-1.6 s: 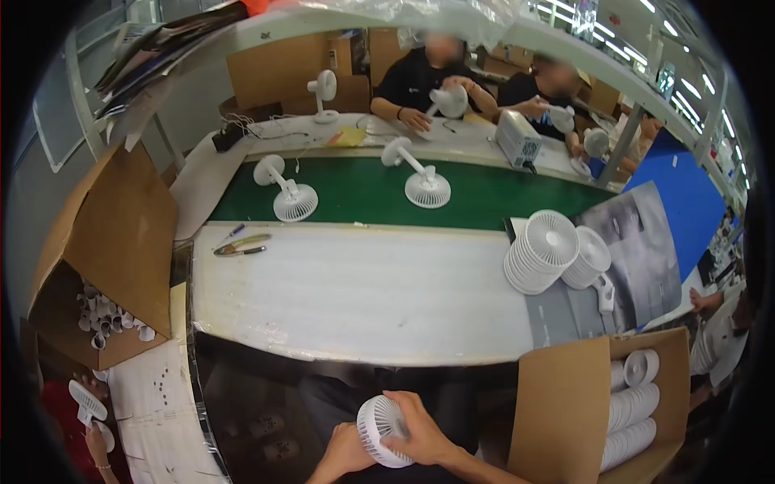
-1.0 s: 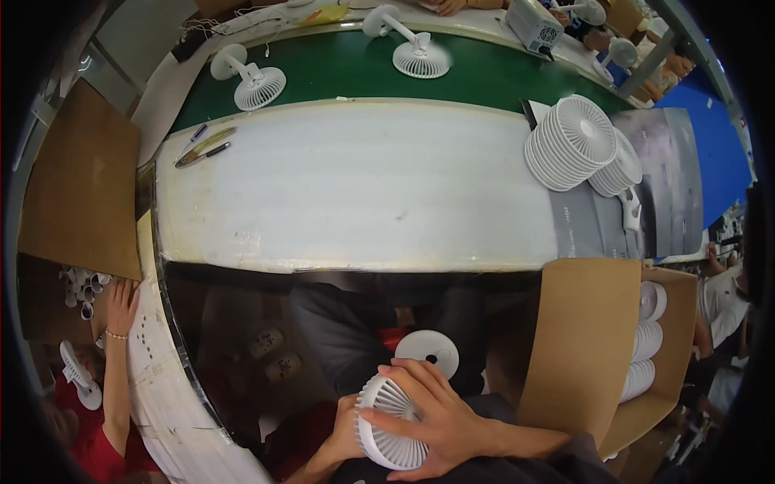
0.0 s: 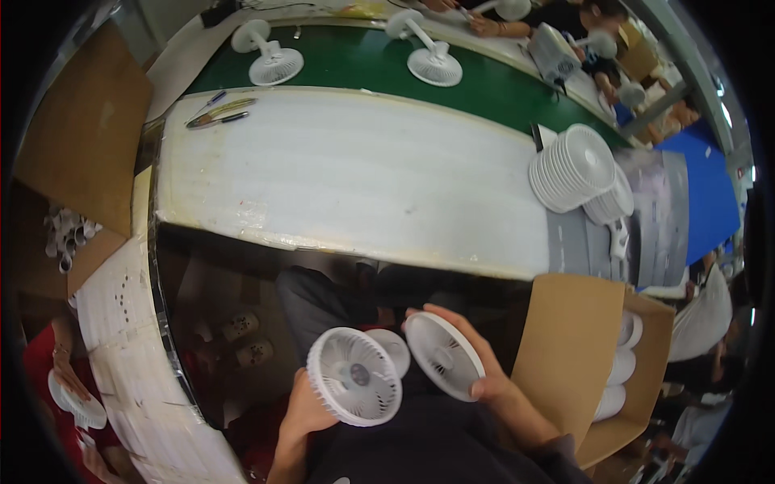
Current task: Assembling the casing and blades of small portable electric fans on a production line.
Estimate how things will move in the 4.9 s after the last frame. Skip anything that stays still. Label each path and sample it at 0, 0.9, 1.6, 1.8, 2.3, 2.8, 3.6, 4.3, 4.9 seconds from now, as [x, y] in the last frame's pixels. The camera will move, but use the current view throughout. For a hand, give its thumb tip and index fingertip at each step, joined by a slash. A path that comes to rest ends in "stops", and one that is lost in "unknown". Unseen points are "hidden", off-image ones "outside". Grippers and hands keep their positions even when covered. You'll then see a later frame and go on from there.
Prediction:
white desk fan: [357, 374] [300, 341] [299, 348] [303, 355] [306, 345] [326, 367] [466, 113] [355, 139] [301, 275]
round white fan grille: [590, 156] [590, 156] [590, 156] [590, 156] [590, 156] [590, 156] [665, 148] [534, 191] [521, 189]
left hand: [355, 395]/[345, 362] [302, 351]/[297, 339] [286, 347]/[295, 338] [290, 349]/[300, 341] [303, 347]/[303, 338] [269, 370]/[270, 354] [456, 151]/[439, 92] [359, 187]/[332, 132] [269, 313]/[256, 224]
right hand: [462, 394]/[424, 317] [308, 240]/[306, 242] [306, 229]/[305, 232] [308, 229]/[307, 232] [317, 231]/[317, 232] [357, 297]/[353, 287] [660, 180]/[669, 171] [554, 187]/[566, 159] [496, 256]/[519, 150]

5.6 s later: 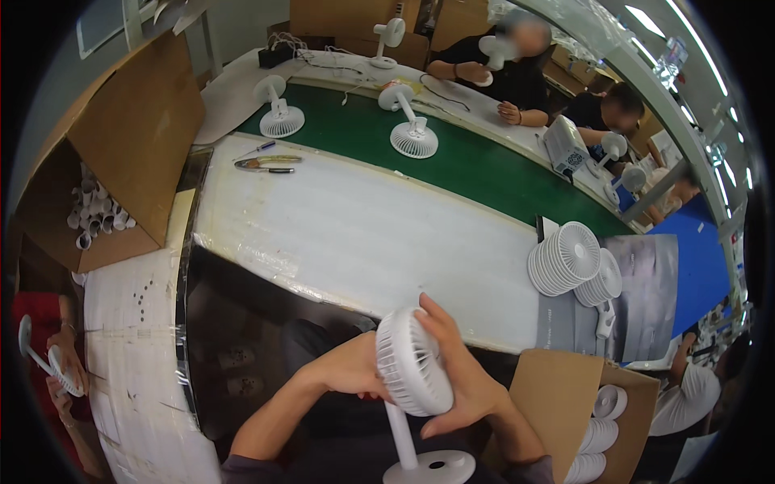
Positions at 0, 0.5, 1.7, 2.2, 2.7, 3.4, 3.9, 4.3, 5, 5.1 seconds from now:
white desk fan: [402, 375] [413, 361] [398, 388] [393, 419] [384, 436] [63, 321] [84, 260] hidden hidden hidden
white desk fan: [280, 115] [280, 115] [280, 115] [280, 115] [280, 115] [280, 115] [280, 115] [280, 115] [286, 103] [297, 133]
round white fan grille: [423, 361] [459, 340] [410, 384] [400, 407] [392, 422] [49, 303] [59, 229] hidden hidden hidden
left hand: [393, 394]/[405, 366] [401, 388]/[395, 379] [397, 412]/[411, 360] [368, 426]/[378, 388] [366, 419]/[369, 389] [68, 338]/[53, 330] [111, 240]/[98, 232] [296, 88]/[299, 74] [347, 56]/[346, 58] [359, 70]/[361, 72]
right hand: [416, 430]/[411, 319] [439, 411]/[424, 296] [411, 444]/[400, 343] [414, 460]/[369, 415] [389, 470]/[358, 431] [462, 276]/[467, 234] [396, 181]/[397, 171] [416, 154]/[419, 152] [437, 161]/[439, 161] [452, 165]/[455, 164]

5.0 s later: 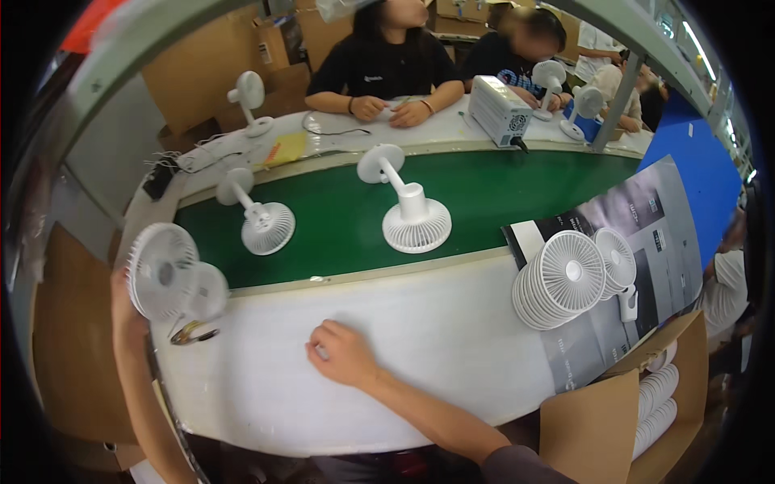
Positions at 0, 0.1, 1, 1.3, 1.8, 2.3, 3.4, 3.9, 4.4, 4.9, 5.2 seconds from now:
white desk fan: [170, 275] [193, 308] [243, 377] [254, 382] [287, 462] outside outside outside outside outside outside
round white fan grille: [572, 271] [572, 271] [565, 278] [501, 337] [455, 384] [443, 395] outside [450, 472] [485, 461] [483, 464] [453, 476]
left hand: [141, 270]/[147, 262] [148, 313]/[157, 300] outside outside outside outside outside unknown
right hand: [317, 345]/[319, 347] [331, 367]/[331, 369] [594, 434]/[611, 426] outside/[599, 479] outside/[474, 460] outside outside unknown

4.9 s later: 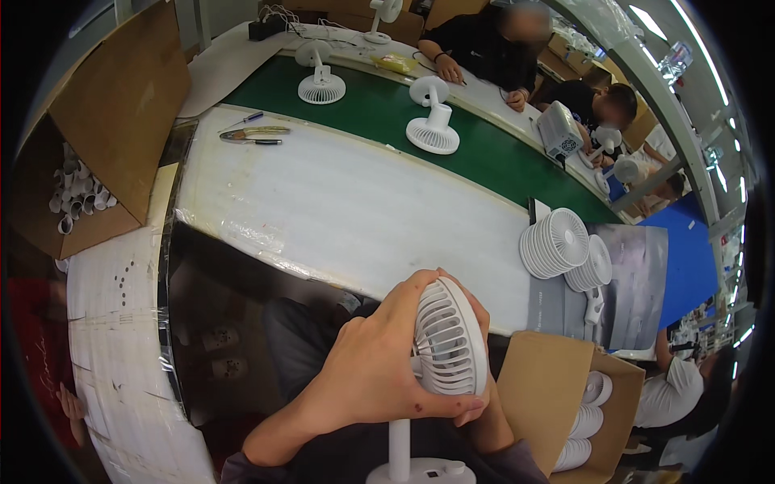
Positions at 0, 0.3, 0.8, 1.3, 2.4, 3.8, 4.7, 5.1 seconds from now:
white desk fan: [438, 351] [431, 347] [464, 358] [468, 375] [377, 376] [55, 314] hidden hidden
white desk fan: [321, 82] [321, 82] [321, 82] [321, 82] [321, 82] [321, 82] [321, 82] [324, 47]
round white fan grille: [469, 336] [457, 335] [483, 348] [490, 370] [374, 370] [31, 305] hidden hidden
round white fan grille: [569, 237] [569, 237] [569, 237] [569, 237] [569, 237] [569, 231] [388, 186] [388, 181]
left hand: [465, 397]/[437, 280] [457, 400]/[437, 279] [474, 396]/[476, 279] [476, 405]/[475, 301] [351, 374]/[376, 329] unknown
right hand: [452, 440]/[449, 285] [444, 430]/[455, 286] [449, 410]/[493, 310] [485, 388]/[470, 302] [374, 419]/[359, 363] [581, 248]/[594, 232] [416, 143]/[428, 128] [429, 126]/[439, 116]

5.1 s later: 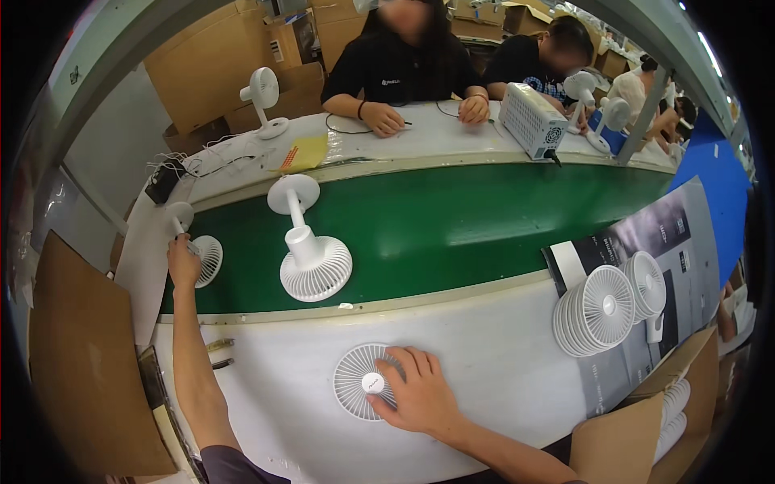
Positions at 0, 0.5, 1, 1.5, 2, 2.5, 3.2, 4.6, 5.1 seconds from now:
white desk fan: [197, 254] [180, 331] outside outside outside outside outside outside outside
round white fan grille: [372, 382] [397, 434] outside outside outside outside outside hidden hidden
left hand: [191, 255]/[189, 239] [141, 354]/[142, 336] outside unknown
right hand: [375, 394]/[382, 362] [403, 458]/[413, 424] outside outside unknown

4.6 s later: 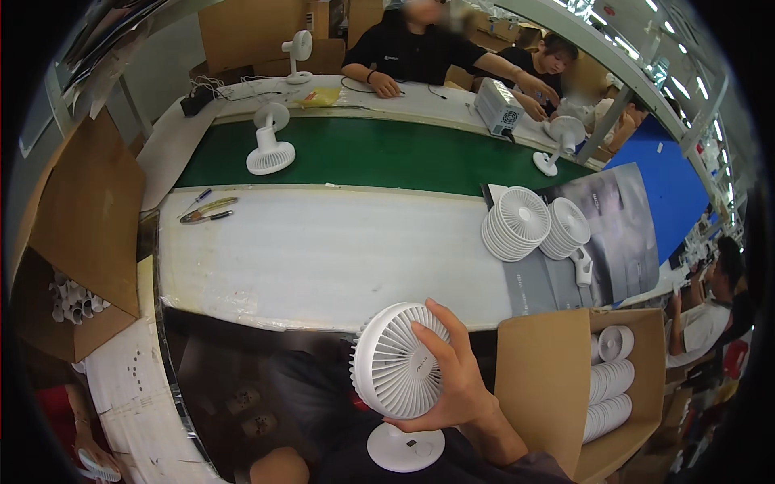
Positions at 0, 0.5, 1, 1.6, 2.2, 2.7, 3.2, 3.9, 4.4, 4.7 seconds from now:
white desk fan: [395, 370] [373, 379] [359, 389] [358, 383] [374, 382] [395, 387] [357, 406] [360, 413] [333, 419] [335, 413]
round white fan grille: [409, 361] [385, 369] [384, 372] [382, 366] [392, 367] [408, 378] [371, 403] [369, 412] [329, 415] [332, 411]
right hand: [389, 408]/[410, 327] [371, 413]/[381, 336] [380, 445]/[373, 331] [393, 438]/[362, 331] [414, 442]/[378, 328] [401, 438]/[404, 337] [373, 438]/[369, 366] [376, 384]/[372, 362] [330, 445]/[308, 402] [325, 436]/[318, 393]

